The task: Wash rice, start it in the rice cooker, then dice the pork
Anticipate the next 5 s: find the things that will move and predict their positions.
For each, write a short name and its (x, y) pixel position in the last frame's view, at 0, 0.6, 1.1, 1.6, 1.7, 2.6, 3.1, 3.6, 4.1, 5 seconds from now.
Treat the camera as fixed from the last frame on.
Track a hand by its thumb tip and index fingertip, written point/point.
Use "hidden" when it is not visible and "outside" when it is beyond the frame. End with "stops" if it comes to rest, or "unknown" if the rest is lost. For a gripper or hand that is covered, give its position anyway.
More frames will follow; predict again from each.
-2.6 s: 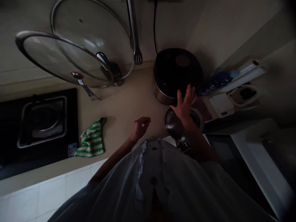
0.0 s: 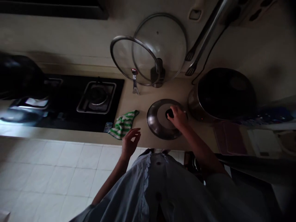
steel pot lid with black knob: (166, 119) (164, 104) (165, 103) (165, 103) (165, 103) (165, 103) (165, 103) (165, 103) hidden hidden
green and white striped cloth: (123, 125) (124, 122) (124, 125) (172, 133) (189, 133) (145, 123) (126, 127) (58, 160) outside outside
left hand: (140, 134)/(141, 131) (129, 131)/(127, 122) (128, 126)/(127, 117) (164, 143)/(162, 130) (163, 140)/(160, 129) (129, 176)/(130, 172) outside/(50, 218) outside outside outside
right hand: (168, 114)/(169, 109) (164, 99)/(165, 95) (155, 124)/(156, 114) (183, 132)/(170, 128) (190, 137)/(183, 129) (141, 130)/(138, 123) (114, 138)/(114, 132) (25, 173)/(33, 164) outside outside

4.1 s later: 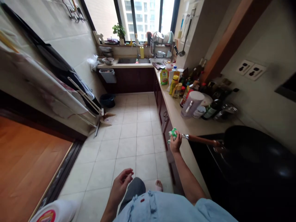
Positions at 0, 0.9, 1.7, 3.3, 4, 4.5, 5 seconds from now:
green and white striped cloth: (173, 135) (176, 109) (176, 109) (176, 109) (176, 109) (176, 109) hidden
left hand: (132, 174)/(132, 172) (128, 93)/(129, 96) (130, 68)/(130, 70) (145, 59)/(145, 60) unknown
right hand: (172, 135)/(174, 131) (155, 95)/(156, 97) (145, 71)/(145, 72) (154, 63)/(155, 64) (142, 57)/(142, 58) (151, 63)/(153, 63) (158, 68)/(161, 68)

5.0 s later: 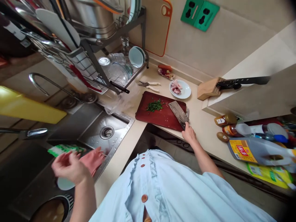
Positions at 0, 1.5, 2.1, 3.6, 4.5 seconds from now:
cleaver with black handle: (179, 114) (158, 109) (166, 105) (107, 132) (32, 187)
chrome faucet lever: (35, 133) (35, 133) (35, 133) (35, 133) (27, 134)
chopped green scallions: (155, 106) (153, 104) (161, 104) (153, 105) (153, 105)
left hand: (78, 152)/(69, 150) (155, 108)/(155, 100) (158, 108)/(159, 102) (129, 144)/(134, 136) (45, 191)/(48, 188)
right hand: (185, 131)/(186, 124) (159, 120)/(160, 124) (170, 118)/(172, 120) (123, 147)/(127, 144) (27, 136)/(43, 129)

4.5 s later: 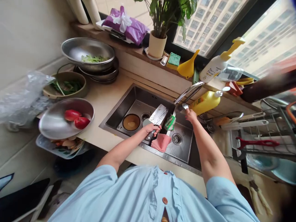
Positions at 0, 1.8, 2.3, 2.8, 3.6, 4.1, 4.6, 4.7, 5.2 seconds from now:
cleaver with black handle: (157, 118) (161, 119) (164, 113) (160, 115) (148, 120) (199, 147) outside outside outside
left hand: (160, 130)/(160, 130) (161, 133)/(161, 134) (152, 118)/(154, 114) (149, 121)/(151, 117) (155, 123)/(156, 120) (176, 163)/(179, 154) unknown

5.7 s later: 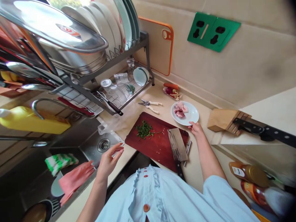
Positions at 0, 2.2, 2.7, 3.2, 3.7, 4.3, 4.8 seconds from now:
chrome faucet lever: (40, 144) hidden outside outside outside outside outside
left hand: (123, 150)/(122, 144) outside outside outside outside outside outside

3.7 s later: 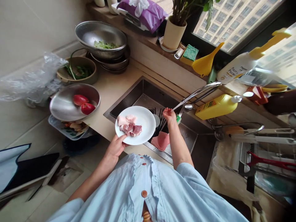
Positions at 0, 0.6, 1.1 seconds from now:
right hand: (169, 109)/(171, 109) (184, 110)/(185, 109) unknown

